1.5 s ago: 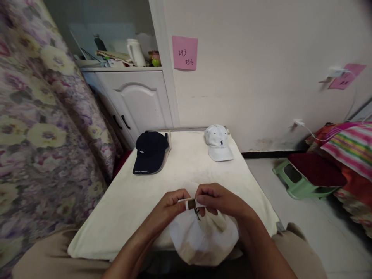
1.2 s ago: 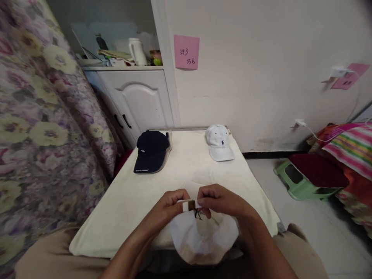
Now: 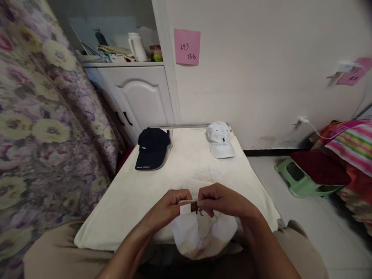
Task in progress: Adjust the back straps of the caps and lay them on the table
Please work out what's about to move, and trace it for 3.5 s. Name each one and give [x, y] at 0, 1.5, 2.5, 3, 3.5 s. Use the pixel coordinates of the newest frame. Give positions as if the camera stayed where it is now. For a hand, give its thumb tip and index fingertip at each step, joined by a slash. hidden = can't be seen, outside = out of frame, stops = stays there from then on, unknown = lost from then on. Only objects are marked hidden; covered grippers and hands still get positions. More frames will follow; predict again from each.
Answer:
white CK logo cap: [204, 232] [204, 234] [213, 246] [224, 228] [210, 210]
left hand: [195, 206]/[188, 211] [198, 205]/[189, 212] [192, 205]/[188, 209] [194, 191]/[199, 190] [189, 174]/[190, 181]
right hand: [200, 208]/[204, 213] [197, 207]/[204, 207] [230, 190]/[223, 187] [246, 175]/[235, 178] [222, 166]/[219, 168]

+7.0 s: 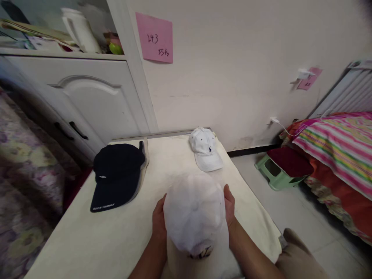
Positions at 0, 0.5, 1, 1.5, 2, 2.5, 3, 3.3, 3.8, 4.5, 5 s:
white CK logo cap: [196, 229] [196, 230] [195, 229] [195, 231] [194, 234] [193, 238] [188, 233] [172, 163] [170, 150] [170, 152] [171, 153]
left hand: [171, 195]/[172, 197] [170, 198]/[172, 199] [168, 191]/[177, 189] [165, 207]/[166, 196] [173, 222]/[181, 215] [172, 222]/[180, 217] [157, 216]/[166, 218] [153, 213]/[155, 213] [151, 212]/[153, 213] [149, 214]/[152, 214] [149, 215]/[152, 214]

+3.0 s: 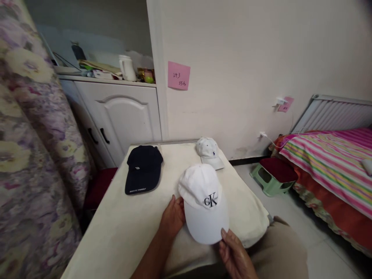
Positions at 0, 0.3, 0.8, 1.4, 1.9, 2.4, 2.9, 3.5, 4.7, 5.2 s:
white CK logo cap: [204, 202] [189, 158] [181, 153] [182, 155] stops
navy baseball cap: [144, 168] [144, 168] [144, 168] [144, 168] [144, 168] [144, 168] [144, 168] [144, 168] [143, 163] [168, 166]
left hand: [180, 194]/[187, 195] [176, 192]/[178, 192] [175, 191]/[177, 192] [174, 192]/[176, 193] [174, 193]/[176, 193] [174, 193]/[175, 194] [168, 191]/[170, 191] [148, 203]/[143, 199] [131, 178]/[132, 175] [169, 193]/[166, 181]
right hand: [221, 230]/[221, 227] [198, 177]/[201, 176] [189, 162]/[187, 163] [190, 165]/[188, 166] [190, 166]/[189, 167] [189, 167]/[188, 168] [187, 186]/[190, 188] [195, 190]/[196, 192] [195, 189]/[196, 190] [202, 182]/[196, 185]

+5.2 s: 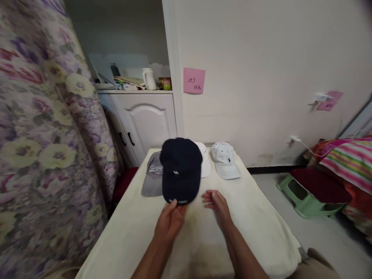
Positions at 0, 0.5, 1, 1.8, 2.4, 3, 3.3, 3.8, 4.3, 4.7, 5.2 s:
navy baseball cap: [181, 170] [212, 217] [216, 226] [236, 235] [211, 230] [210, 231] [210, 231] [211, 230] [213, 230] [216, 220] [235, 238]
left hand: [178, 200]/[176, 186] [199, 233]/[203, 229] [188, 199]/[189, 191] [211, 213]/[212, 188] [192, 197]/[195, 194] [189, 199]/[195, 195] [189, 203]/[195, 198] [188, 202]/[195, 201] [193, 202]/[198, 200] [193, 190]/[199, 188] [217, 215]/[213, 209]
right hand: [214, 191]/[207, 193] [228, 192]/[217, 191] [245, 202]/[239, 198] [268, 197]/[260, 194] [227, 192]/[225, 188] [228, 195]/[227, 188] [229, 192]/[227, 187] [230, 202]/[226, 198] [227, 202]/[225, 200] [233, 193]/[230, 190] [266, 208]/[259, 207]

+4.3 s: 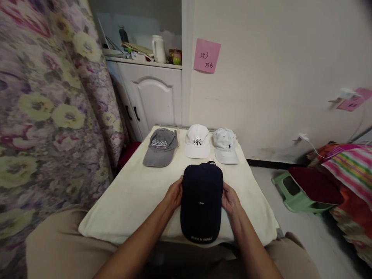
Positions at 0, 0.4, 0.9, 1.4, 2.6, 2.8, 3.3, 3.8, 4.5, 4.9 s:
navy baseball cap: [202, 202] [206, 194] [223, 208] [225, 233] [226, 237] [225, 236] [241, 229] [237, 234] [233, 235] [231, 234]
left hand: [187, 177]/[192, 176] [189, 165]/[194, 164] [205, 184]/[203, 180] [218, 206]/[216, 203] [209, 213]/[207, 209] [210, 209]/[206, 209] [221, 204]/[222, 207] [216, 205]/[221, 207] [212, 203]/[217, 205] [213, 203]/[216, 206]
right hand: [218, 182]/[217, 180] [225, 174]/[223, 172] [252, 187]/[246, 186] [247, 211]/[244, 209] [260, 188]/[255, 193] [256, 188]/[251, 189] [267, 190]/[263, 189] [237, 203]/[236, 206] [229, 202]/[229, 207] [228, 203]/[227, 207]

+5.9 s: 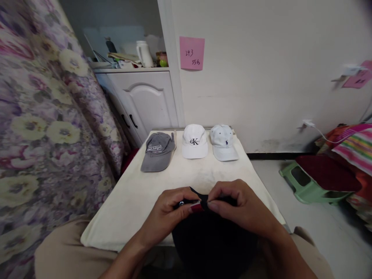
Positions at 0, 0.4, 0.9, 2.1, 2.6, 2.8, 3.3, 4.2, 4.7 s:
navy baseball cap: [214, 239] [215, 239] [213, 240] [209, 244] [209, 245] [210, 246] [212, 247] stops
left hand: [197, 205]/[202, 207] [198, 207]/[203, 208] [193, 208]/[200, 209] [193, 212]/[194, 211] [193, 212]/[195, 211] [195, 213]/[196, 211] [200, 217]/[201, 216] [201, 211]/[198, 212] [206, 213]/[201, 214]
right hand: [208, 205]/[209, 210] [208, 205]/[208, 209] [210, 204]/[210, 209] [204, 215]/[205, 218] [203, 215]/[203, 219] [201, 218]/[202, 221] [204, 217]/[203, 223] [208, 208]/[204, 207] [208, 208]/[206, 207]

